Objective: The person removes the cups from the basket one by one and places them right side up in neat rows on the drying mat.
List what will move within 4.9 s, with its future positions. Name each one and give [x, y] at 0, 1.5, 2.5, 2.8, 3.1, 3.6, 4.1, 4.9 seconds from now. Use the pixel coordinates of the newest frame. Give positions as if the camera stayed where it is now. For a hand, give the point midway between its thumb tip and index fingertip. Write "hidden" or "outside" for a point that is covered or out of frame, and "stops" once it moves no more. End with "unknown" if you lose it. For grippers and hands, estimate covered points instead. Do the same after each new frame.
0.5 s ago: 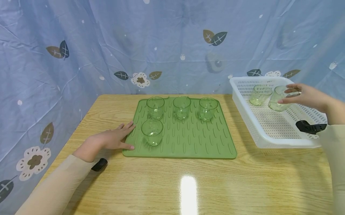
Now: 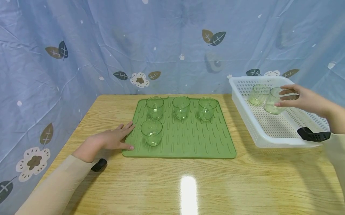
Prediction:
clear green glass cup: [275, 101] [261, 93] [234, 97] [224, 101] [216, 107] [206, 114] [196, 123] [185, 132]
right hand: [282, 93] [260, 86] [232, 90] [221, 96] [213, 102] [203, 110] [193, 119] [180, 129]

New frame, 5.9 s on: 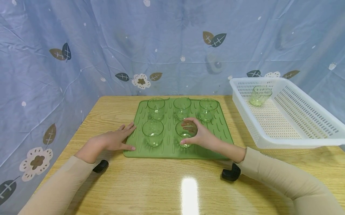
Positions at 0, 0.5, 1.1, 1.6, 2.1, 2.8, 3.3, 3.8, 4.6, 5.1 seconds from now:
right hand: [182, 131] [183, 132] [184, 133] [183, 133] [183, 133] [195, 131] [204, 124] [220, 98] [249, 74] [265, 70]

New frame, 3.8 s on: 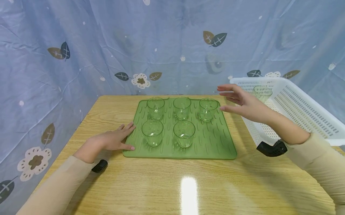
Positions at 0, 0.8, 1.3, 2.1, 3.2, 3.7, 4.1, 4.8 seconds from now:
right hand: [220, 98] [249, 74] [266, 70] [271, 77] unknown

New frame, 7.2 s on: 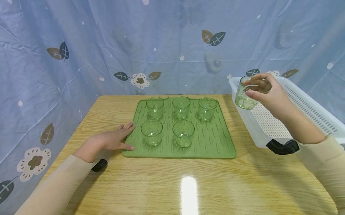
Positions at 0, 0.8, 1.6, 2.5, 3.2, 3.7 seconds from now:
clear green glass cup: [250, 93] [232, 102] [220, 118] [213, 131] stops
right hand: [251, 85] [228, 95] [218, 114] [211, 127] [211, 130] [212, 131]

